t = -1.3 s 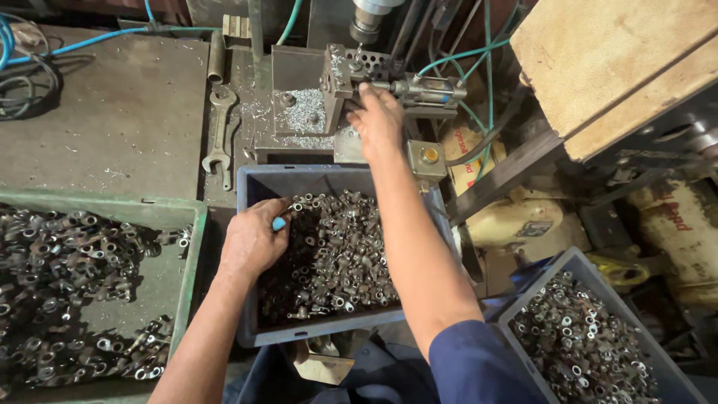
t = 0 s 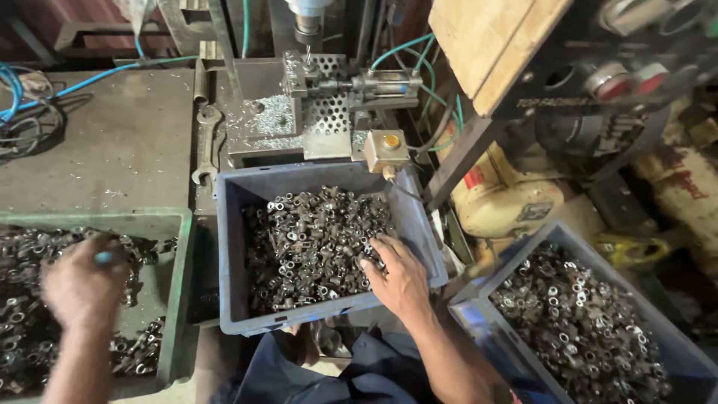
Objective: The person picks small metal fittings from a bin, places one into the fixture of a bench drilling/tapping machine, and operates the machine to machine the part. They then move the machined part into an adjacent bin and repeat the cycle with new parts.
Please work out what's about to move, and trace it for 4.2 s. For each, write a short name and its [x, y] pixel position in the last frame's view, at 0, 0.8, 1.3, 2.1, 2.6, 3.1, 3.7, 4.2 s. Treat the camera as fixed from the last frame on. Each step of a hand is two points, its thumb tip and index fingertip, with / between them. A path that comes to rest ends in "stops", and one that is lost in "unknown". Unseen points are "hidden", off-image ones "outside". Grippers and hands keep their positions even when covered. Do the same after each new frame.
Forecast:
blue-handled screwdriver: [104, 255] [45, 269] [7, 278] [318, 231] [313, 232] [297, 243] [280, 101] [263, 81]
small metal ring-end fitting: hidden hidden hidden [336, 262] [337, 260] [400, 229] stops
left hand: [114, 256]/[109, 242] [60, 324]/[60, 310] [54, 325]/[53, 312] [329, 262]/[328, 255] [326, 259]/[325, 256] [300, 270]/[289, 240] [259, 106]/[267, 103] [270, 98]/[266, 91]
right hand: [365, 260]/[375, 238] [371, 263]/[378, 244] [369, 262]/[375, 242] [343, 273]/[346, 245] [337, 278]/[338, 253] [407, 234]/[407, 224] [406, 236]/[407, 227] [403, 239]/[405, 228]

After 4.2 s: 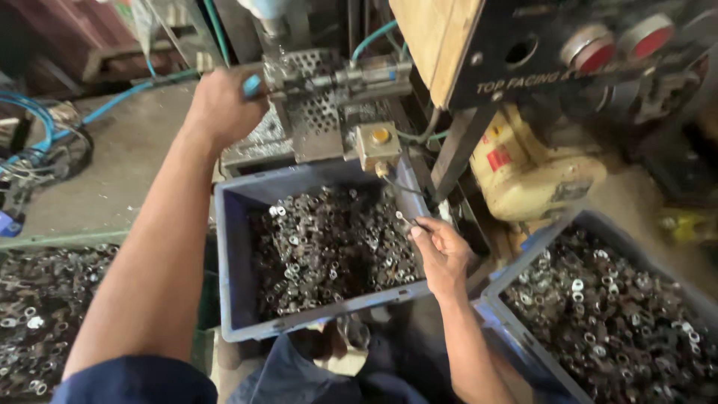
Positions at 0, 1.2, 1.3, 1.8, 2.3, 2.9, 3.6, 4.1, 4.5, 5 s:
blue-handled screwdriver: [254, 85] [280, 225] [279, 226] [276, 225] [162, 225] [165, 234] [210, 270] [295, 261] [270, 247] [266, 249]
small metal ring-end fitting: [406, 221] [324, 84] [320, 84] [299, 84] stops
small metal ring-end fitting: hidden hidden hidden hidden hidden hidden [231, 244] [343, 261] [444, 216] [435, 222]
left hand: [262, 102]/[259, 96] [280, 228]/[281, 211] [280, 230]/[280, 212] [278, 225]/[278, 207] [180, 236]/[176, 228] [197, 253]/[196, 244] [233, 255]/[221, 250] [319, 289]/[318, 271] [281, 278]/[282, 255] [273, 288]/[260, 247]
right hand: [416, 233]/[417, 221] [345, 85]/[347, 85] [336, 81]/[337, 82] [389, 146]/[403, 127] [380, 251]/[387, 232] [377, 254]/[383, 236] [335, 265]/[329, 251] [357, 246]/[350, 242] [441, 209]/[448, 204] [429, 231]/[436, 212]

